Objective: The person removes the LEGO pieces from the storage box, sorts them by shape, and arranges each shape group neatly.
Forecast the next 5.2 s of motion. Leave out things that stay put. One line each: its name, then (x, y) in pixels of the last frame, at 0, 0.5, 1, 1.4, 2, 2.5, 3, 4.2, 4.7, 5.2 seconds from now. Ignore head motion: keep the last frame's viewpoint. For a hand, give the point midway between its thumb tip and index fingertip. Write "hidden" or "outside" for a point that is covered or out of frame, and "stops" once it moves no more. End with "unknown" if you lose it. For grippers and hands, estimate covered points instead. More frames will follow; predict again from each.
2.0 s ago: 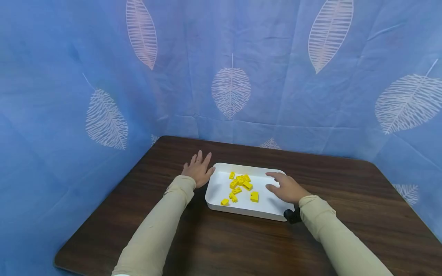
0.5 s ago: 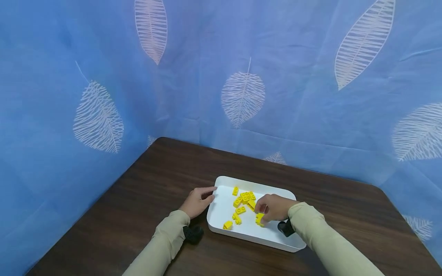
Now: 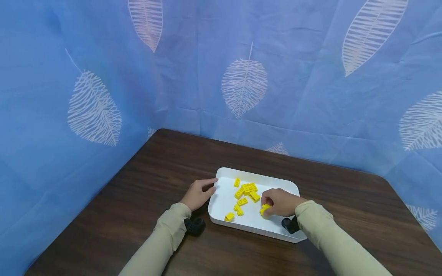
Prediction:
yellow LEGO brick: (264, 209) (267, 219) (243, 249) stops
yellow LEGO brick: (229, 217) (229, 217) (229, 217) (229, 217) (229, 217) (229, 217) (226, 216) (264, 244) (259, 250) (257, 252)
right hand: (269, 212) (272, 222) (251, 251) (253, 247) (260, 215) (242, 209) (231, 217) (267, 246) (259, 252) (257, 246)

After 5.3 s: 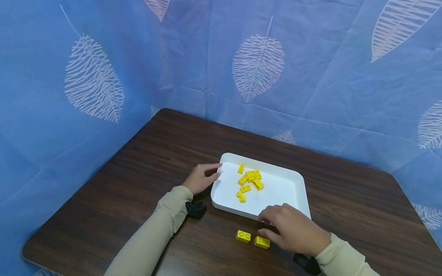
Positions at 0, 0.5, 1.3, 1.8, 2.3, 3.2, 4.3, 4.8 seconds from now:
yellow LEGO brick: (258, 185) (258, 185) (255, 187) (253, 186) (270, 191) (284, 246) (281, 249) (281, 249)
right hand: (265, 229) (274, 187) (260, 187) (257, 189) (274, 194) (288, 250) (291, 215) (272, 183)

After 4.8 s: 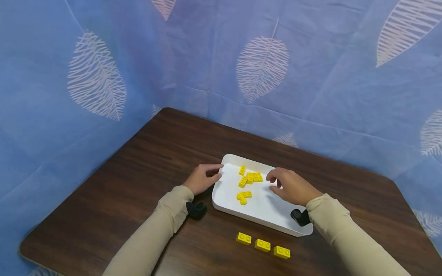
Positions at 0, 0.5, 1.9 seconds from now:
yellow LEGO brick: (250, 179) (250, 179) (261, 185)
right hand: (274, 186) (259, 175) (270, 187)

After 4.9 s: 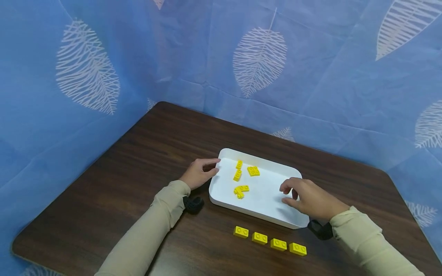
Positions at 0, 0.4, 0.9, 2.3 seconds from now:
yellow LEGO brick: (238, 176) (238, 176) (238, 176) (275, 179)
right hand: (286, 197) (266, 183) (250, 174) (282, 182)

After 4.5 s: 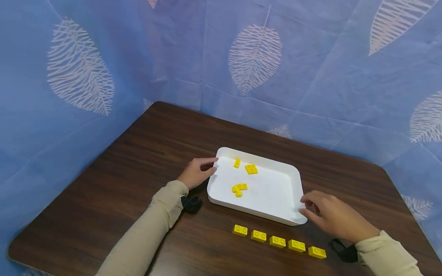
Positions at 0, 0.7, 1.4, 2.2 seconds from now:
right hand: (305, 210) (267, 170) (259, 168) (267, 176)

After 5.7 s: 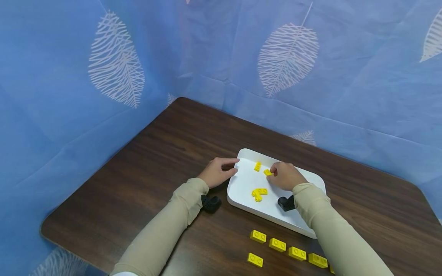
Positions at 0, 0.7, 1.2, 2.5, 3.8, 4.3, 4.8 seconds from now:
yellow LEGO brick: (269, 173) (278, 174) (296, 196) (276, 265) stops
right hand: (274, 175) (284, 178) (303, 201) (283, 272) (287, 189) (271, 172) (260, 168)

